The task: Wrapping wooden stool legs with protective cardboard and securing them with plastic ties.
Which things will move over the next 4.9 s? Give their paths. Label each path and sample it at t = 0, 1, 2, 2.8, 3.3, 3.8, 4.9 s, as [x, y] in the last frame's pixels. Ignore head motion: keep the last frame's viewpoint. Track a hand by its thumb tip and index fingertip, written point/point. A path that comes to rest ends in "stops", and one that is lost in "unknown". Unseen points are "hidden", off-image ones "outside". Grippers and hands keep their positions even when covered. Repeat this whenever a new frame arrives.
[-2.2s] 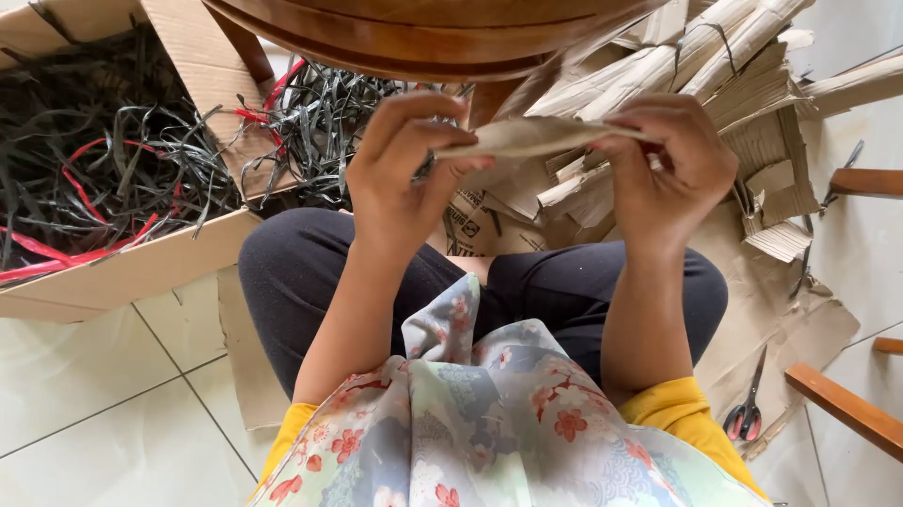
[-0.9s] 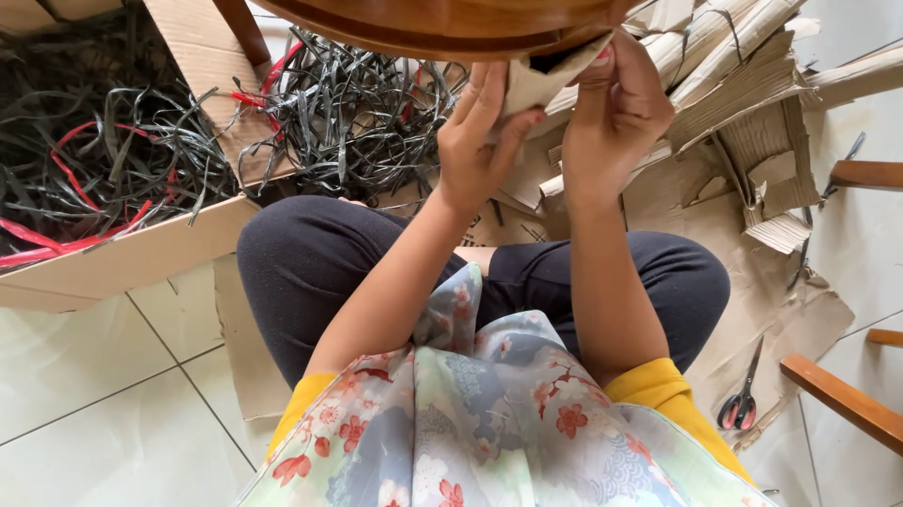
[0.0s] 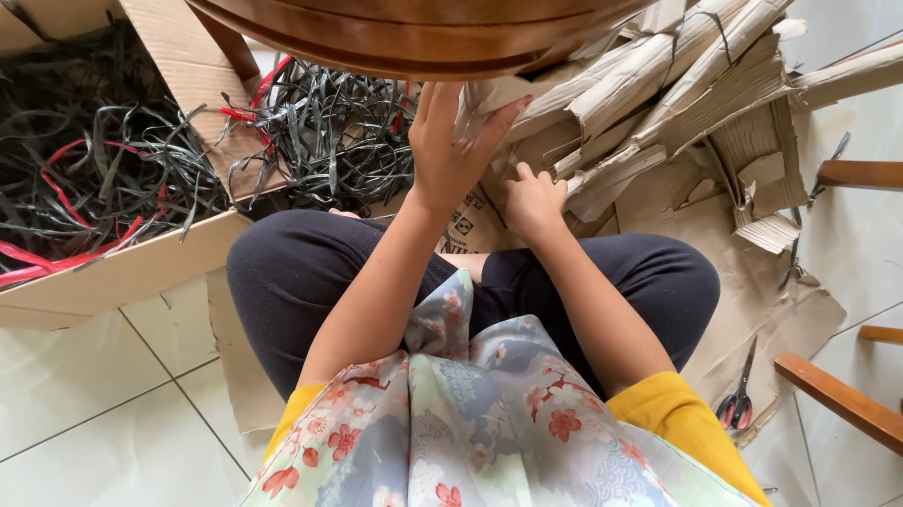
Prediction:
folded brown cardboard sheet: [501, 101] [484, 113] [490, 100] stops
black plastic tie: hidden [554, 198] [642, 151] [546, 102] [501, 111] [501, 112] [478, 100]
left hand: [521, 104]/[477, 58] [517, 120]/[459, 60] [481, 194]/[457, 115] [464, 127]/[483, 137] [469, 88]/[465, 88] [471, 80]/[466, 75] [463, 86]/[438, 65]
right hand: [514, 205]/[509, 200] [563, 218]/[566, 208] [652, 182]/[645, 162] [568, 97]/[585, 81] [551, 69]/[575, 56] [558, 79]/[544, 94] [480, 110]/[491, 107]

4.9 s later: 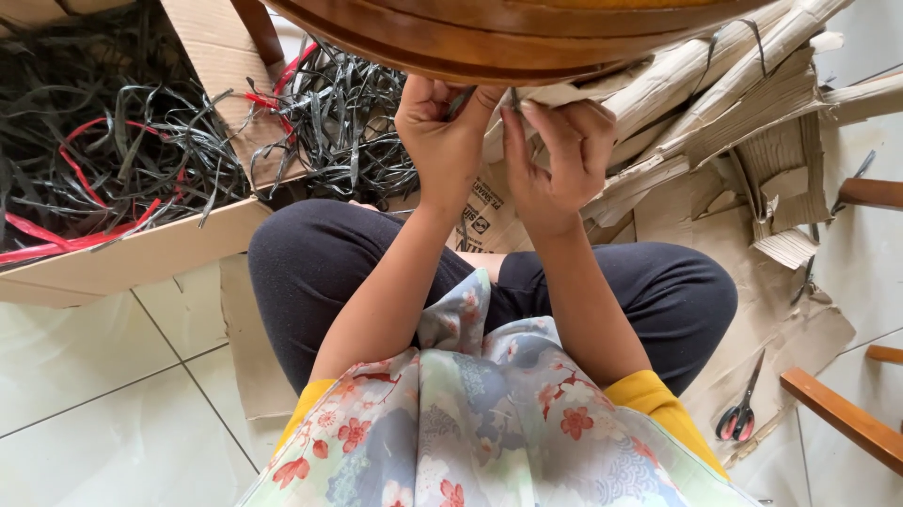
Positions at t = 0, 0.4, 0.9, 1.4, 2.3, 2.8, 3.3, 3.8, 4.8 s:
black plastic tie: [511, 99] [510, 108] [541, 149] [550, 146] [545, 144] [554, 122] [543, 137] [558, 127] [528, 119]
left hand: [497, 84]/[474, 62] [481, 97]/[482, 77] [479, 122]/[486, 103] [452, 156]/[463, 139] [538, 168]/[546, 165] [524, 137]/[552, 118] [515, 177]/[524, 88] [525, 126]/[549, 116] [522, 132]/[534, 128]
right hand: [510, 109]/[526, 107] [524, 120]/[530, 117] [535, 119]/[553, 123] [557, 116]/[557, 120] [525, 121]/[532, 103] [533, 150]/[538, 145] [540, 127]/[547, 131] [547, 136]/[532, 144] [546, 137]/[546, 147]

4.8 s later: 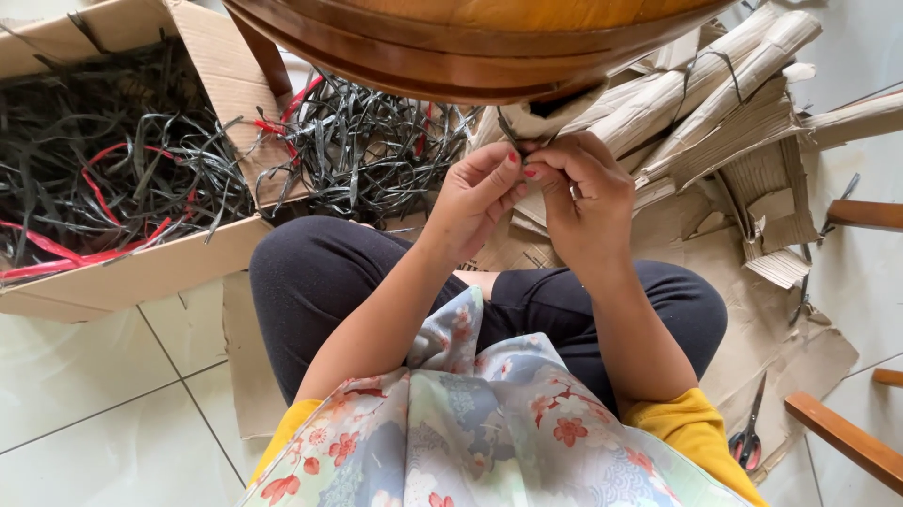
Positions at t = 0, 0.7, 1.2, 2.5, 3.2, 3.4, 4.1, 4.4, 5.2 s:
black plastic tie: [515, 144] [515, 157] [525, 150] [533, 144] [540, 135] [540, 137] [536, 150] [548, 148] [541, 142]
left hand: [511, 157]/[522, 153] [513, 173]/[510, 167] [504, 147]/[496, 145] [485, 130]/[482, 127] [523, 138]/[513, 136] [525, 142]/[515, 146] [510, 134]/[531, 141] [530, 146]/[540, 142] [518, 146]/[542, 149]
right hand: [530, 158]/[530, 167] [533, 163]/[529, 161] [551, 152]/[543, 154] [564, 156]/[576, 172] [559, 154]/[570, 161] [558, 157]/[569, 164] [557, 153]/[570, 170] [545, 173]/[559, 183] [561, 154]/[545, 154]

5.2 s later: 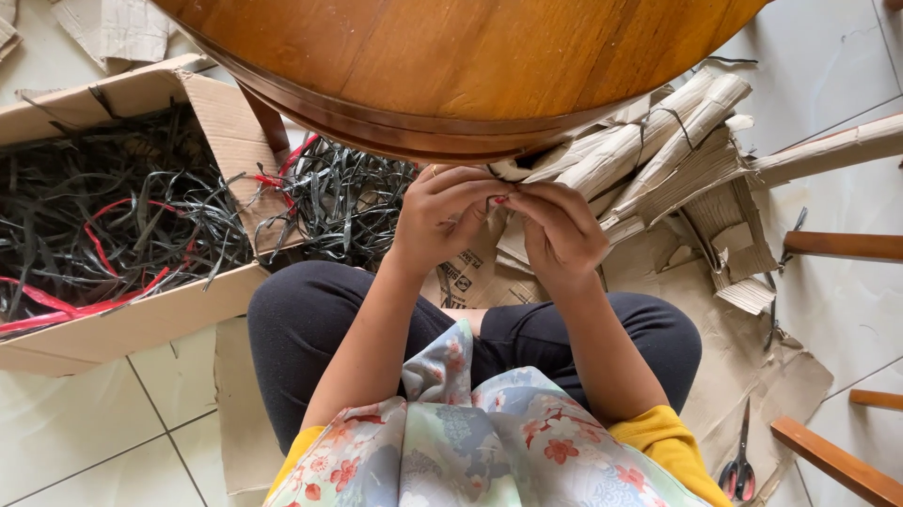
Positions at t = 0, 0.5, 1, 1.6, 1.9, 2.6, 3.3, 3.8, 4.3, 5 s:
black plastic tie: hidden hidden hidden hidden hidden hidden hidden hidden [422, 242] [479, 229]
left hand: [489, 190]/[510, 192] [498, 187]/[509, 184] [498, 183]/[504, 179] [487, 184]/[490, 180] [490, 195]/[494, 189] [491, 201]/[466, 184] [488, 189]/[462, 206] [445, 181]/[424, 158] [382, 234]/[395, 227] [449, 248]/[461, 247]
right hand: [526, 195]/[512, 196] [527, 192]/[516, 190] [533, 196]/[515, 192] [512, 196]/[513, 194] [508, 205]/[504, 195] [518, 188]/[507, 191] [512, 191]/[514, 196] [532, 201]/[533, 200] [451, 255]/[451, 245] [515, 230]/[518, 239]

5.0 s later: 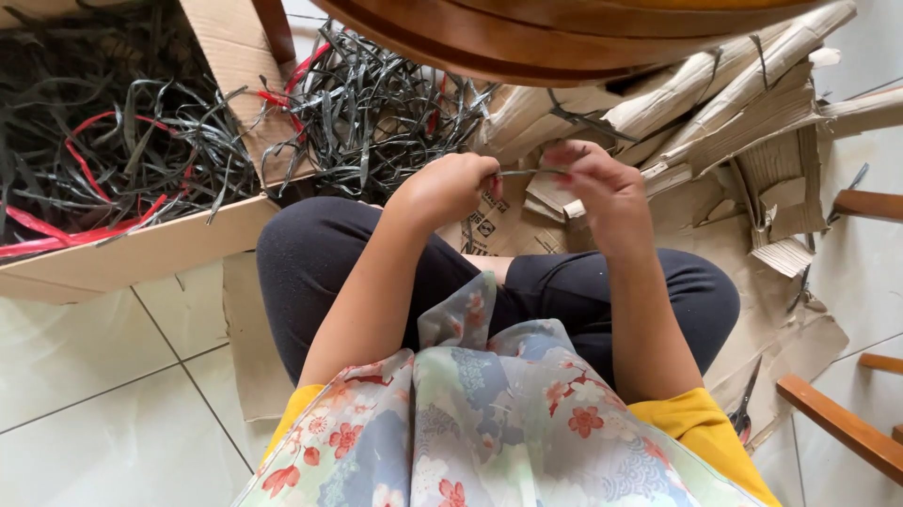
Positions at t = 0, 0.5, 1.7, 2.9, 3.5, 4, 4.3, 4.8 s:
black plastic tie: [519, 172] [532, 205] [498, 94] [515, 163] [505, 162] [514, 173] [512, 169] [502, 164]
left hand: [482, 190]/[493, 189] [497, 195]/[504, 211] [495, 101]/[511, 76] [524, 176]/[518, 159] [512, 178]/[510, 169] [518, 186]/[517, 179] [514, 184]/[517, 177] [485, 144]/[481, 152]
right hand: [566, 177]/[567, 188] [559, 230]/[573, 238] [593, 109]/[584, 100] [509, 191]/[509, 192] [515, 163]/[532, 157] [523, 165]/[530, 160] [519, 176]/[520, 165] [506, 189]/[510, 186]

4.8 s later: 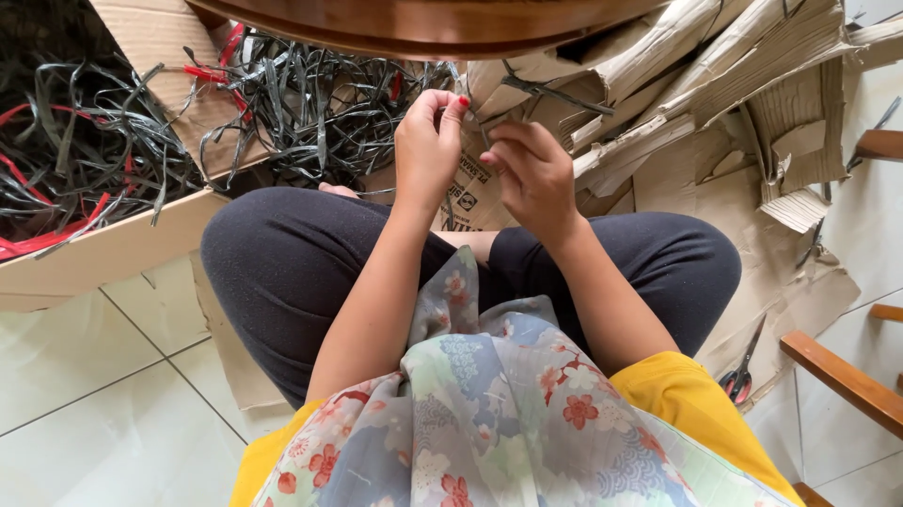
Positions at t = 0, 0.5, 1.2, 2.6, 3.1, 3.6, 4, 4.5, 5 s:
black plastic tie: [480, 124] [487, 110] [497, 111] [491, 116] stops
left hand: [460, 101]/[457, 110] [454, 88]/[472, 100] [481, 120]/[477, 108] [491, 130]/[483, 116] [489, 125]/[486, 117] [481, 122]/[484, 111] [481, 125]/[483, 119] [478, 122]/[481, 116] [482, 129]/[483, 118]
right hand: [486, 154]/[490, 151] [528, 129]/[518, 130] [515, 124]/[519, 139] [490, 135]/[498, 127] [493, 132]/[496, 122] [490, 123]/[487, 124] [487, 121]/[489, 128] [493, 119]/[494, 117] [495, 126]/[504, 119]

